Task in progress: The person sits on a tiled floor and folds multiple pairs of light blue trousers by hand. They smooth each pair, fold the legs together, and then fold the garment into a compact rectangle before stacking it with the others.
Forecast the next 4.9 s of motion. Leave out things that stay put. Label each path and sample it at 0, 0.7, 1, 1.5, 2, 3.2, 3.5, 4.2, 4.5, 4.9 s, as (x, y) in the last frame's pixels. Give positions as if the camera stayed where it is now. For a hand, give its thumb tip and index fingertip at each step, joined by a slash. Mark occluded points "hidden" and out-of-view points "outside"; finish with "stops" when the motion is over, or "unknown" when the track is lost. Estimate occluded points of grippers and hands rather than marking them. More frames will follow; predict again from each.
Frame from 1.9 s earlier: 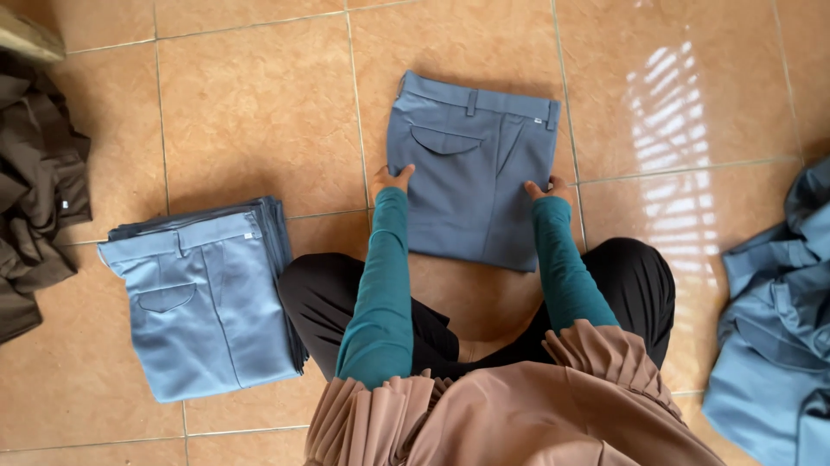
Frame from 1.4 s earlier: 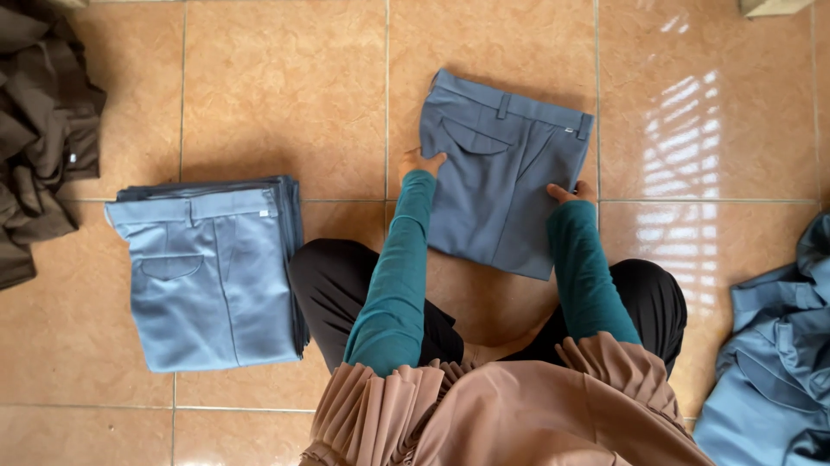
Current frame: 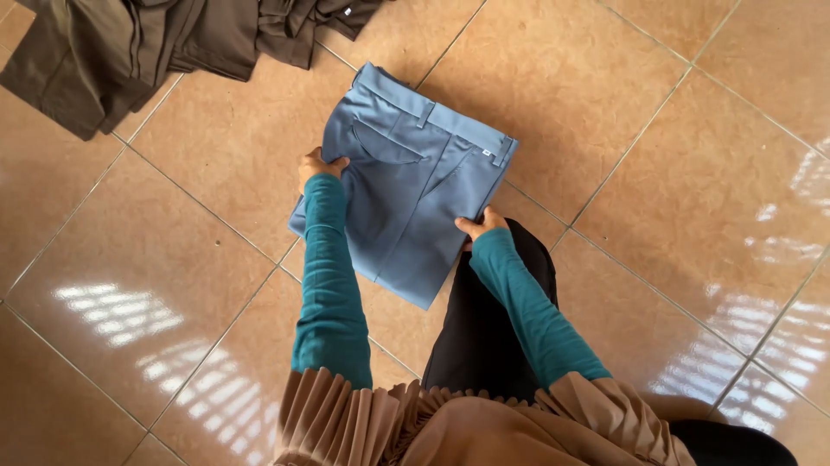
left hand: (350, 161)/(321, 145) (462, 176)/(443, 151) (461, 174)/(443, 151) (462, 175)/(444, 151) (515, 181)/(504, 150) outside outside outside outside outside
right hand: (460, 218)/(484, 202) (464, 169)/(474, 139) (466, 168)/(474, 138) (466, 170)/(475, 139) (521, 174)/(540, 146) outside outside outside outside outside

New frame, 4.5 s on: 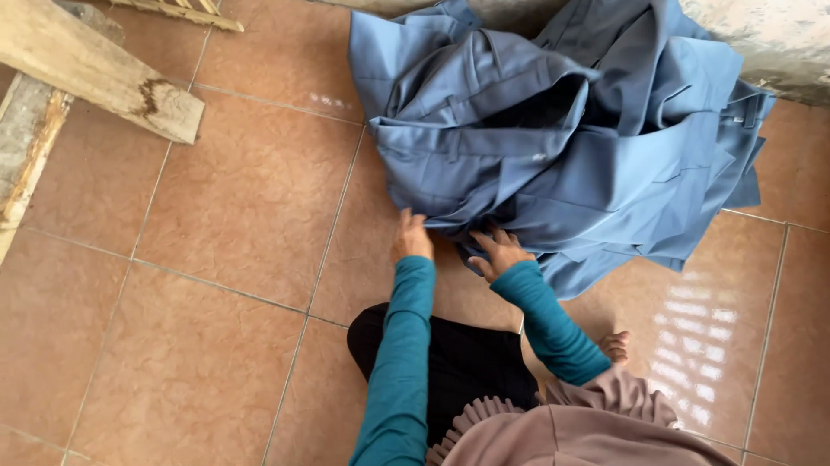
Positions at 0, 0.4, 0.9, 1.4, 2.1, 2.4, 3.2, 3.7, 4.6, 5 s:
light blue trousers: (486, 142) (435, 174) (399, 192) (330, 240) (334, 298) (309, 316) (253, 394) (238, 422) (228, 434) outside
left hand: (419, 228)/(424, 220) (383, 256)/(366, 228) (377, 273)/(349, 254) (244, 306)/(252, 313) (215, 389)/(211, 397) (208, 405)/(246, 394) outside (271, 464)/(258, 459) outside outside
right hand: (472, 260)/(472, 236) (492, 179)/(480, 152) (419, 197)/(401, 173) (296, 183)/(298, 181) (265, 374)/(247, 381) (311, 341)/(304, 352) (293, 405)/(259, 399) (271, 424)/(274, 432) (335, 313)/(333, 308) (242, 361)/(218, 370)

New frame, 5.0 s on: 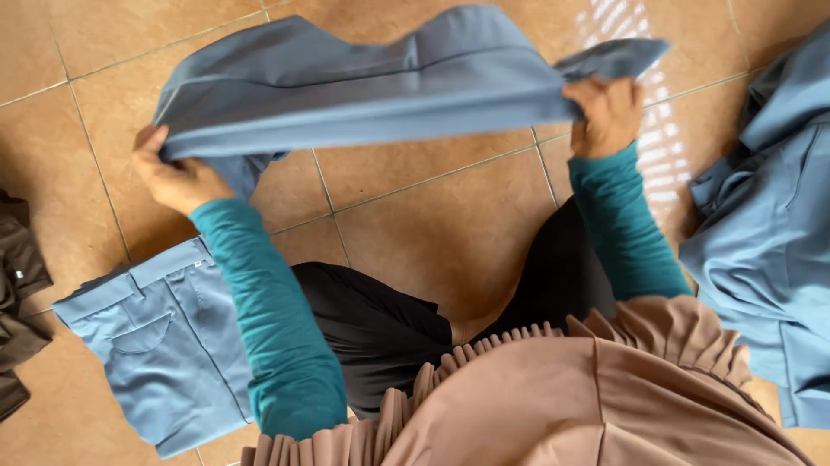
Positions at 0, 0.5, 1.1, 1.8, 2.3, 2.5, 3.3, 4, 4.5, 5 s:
light blue trousers: (383, 97) (365, 153) (363, 153) (361, 161) (359, 162) (362, 164) (484, 137) (423, 141) stops
left hand: (185, 163)/(168, 131) (277, 202)/(271, 183) (357, 208)/(354, 204) (364, 219)/(359, 217) (370, 225)/(361, 220) (374, 205)/(364, 186) (584, 152)/(576, 132) (443, 157)/(429, 155) (433, 209)/(427, 202) (437, 217)/(432, 214)
right hand: (586, 104)/(564, 87) (525, 171)/(520, 158) (523, 170)/(537, 167) (535, 173)/(543, 159) (523, 171)/(546, 155) (517, 173)/(539, 162) (672, 100)/(665, 66) (544, 133)/(554, 112) (577, 141)/(591, 141) (591, 137)/(601, 138)

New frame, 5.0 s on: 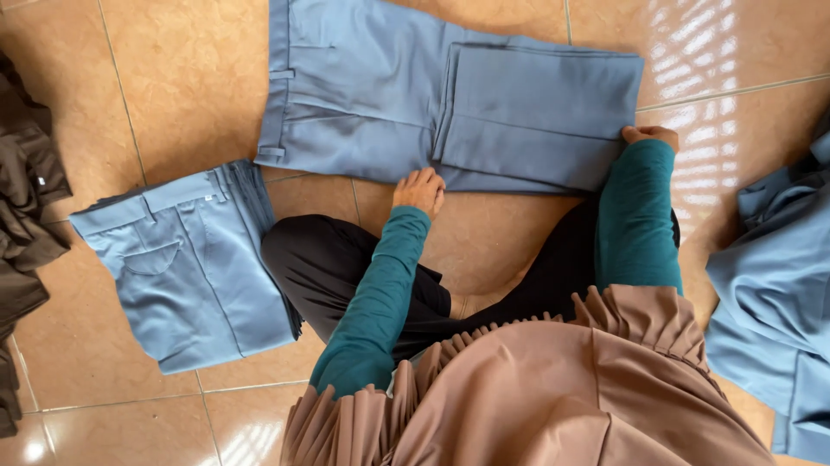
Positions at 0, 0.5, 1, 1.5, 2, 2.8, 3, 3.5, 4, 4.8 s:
light blue trousers: (444, 104) (448, 109) (498, 132) (473, 148) (469, 139) (480, 148) (465, 155) (408, 133) (465, 121) (465, 106)
left hand: (443, 191)/(439, 186) (453, 149)/(456, 131) (469, 201)/(480, 163) (532, 249)/(513, 246) (415, 173)/(404, 174) (414, 199)/(382, 188) (410, 199)/(405, 198) (434, 120)/(427, 84) (461, 191)/(451, 162) (412, 154)/(397, 129)
right hand: (625, 128)/(637, 130) (621, 136)/(630, 130) (664, 160)/(659, 134) (486, 122)/(489, 111) (512, 200)/(511, 190) (483, 251)/(502, 196) (486, 246)/(496, 190) (482, 217)/(484, 199) (509, 184)/(529, 154) (491, 132)/(514, 97)

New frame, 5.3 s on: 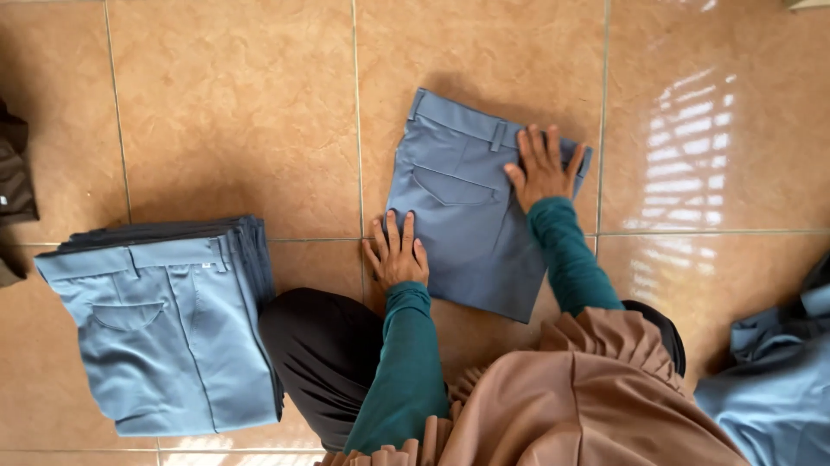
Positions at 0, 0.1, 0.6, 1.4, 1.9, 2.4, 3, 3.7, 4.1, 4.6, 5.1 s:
light blue trousers: (480, 207) (480, 207) (480, 207) (480, 207) (480, 207) (480, 207) (488, 203) (489, 211) (318, 244) (195, 341) (183, 348)
left hand: (416, 241)/(409, 214) (415, 241)/(409, 213) (417, 238)/(408, 213) (413, 244)/(406, 215) (414, 244)/(407, 216) (418, 245)/(411, 218) (419, 215)/(388, 198) (436, 199)/(412, 188) (256, 237)/(238, 228) (139, 356)/(115, 356) (173, 347)/(114, 340)
right hand: (507, 167)/(521, 133) (513, 149)/(534, 115) (420, 96)/(444, 97) (411, 162)/(420, 128) (462, 193)/(490, 159) (450, 255)/(481, 222) (541, 241)/(566, 221) (522, 229)/(548, 219) (374, 274)/(389, 246) (251, 352)/(271, 318) (217, 323)/(190, 302)

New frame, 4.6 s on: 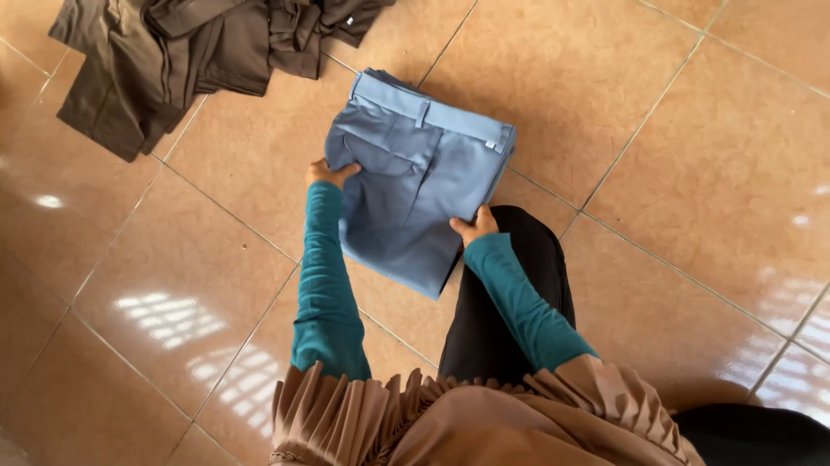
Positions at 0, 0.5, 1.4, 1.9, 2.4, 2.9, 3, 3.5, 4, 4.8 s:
left hand: (363, 165)/(339, 156) (406, 171)/(389, 133) (460, 171)/(443, 148) (460, 173)/(444, 148) (552, 176)/(546, 144) (769, 301)/(784, 273) outside outside outside outside
right hand: (448, 216)/(470, 206) (478, 167)/(490, 135) (465, 169)/(474, 135) (465, 170)/(474, 134) (557, 174)/(584, 141) (762, 300)/(820, 300) (821, 347)/outside outside outside outside

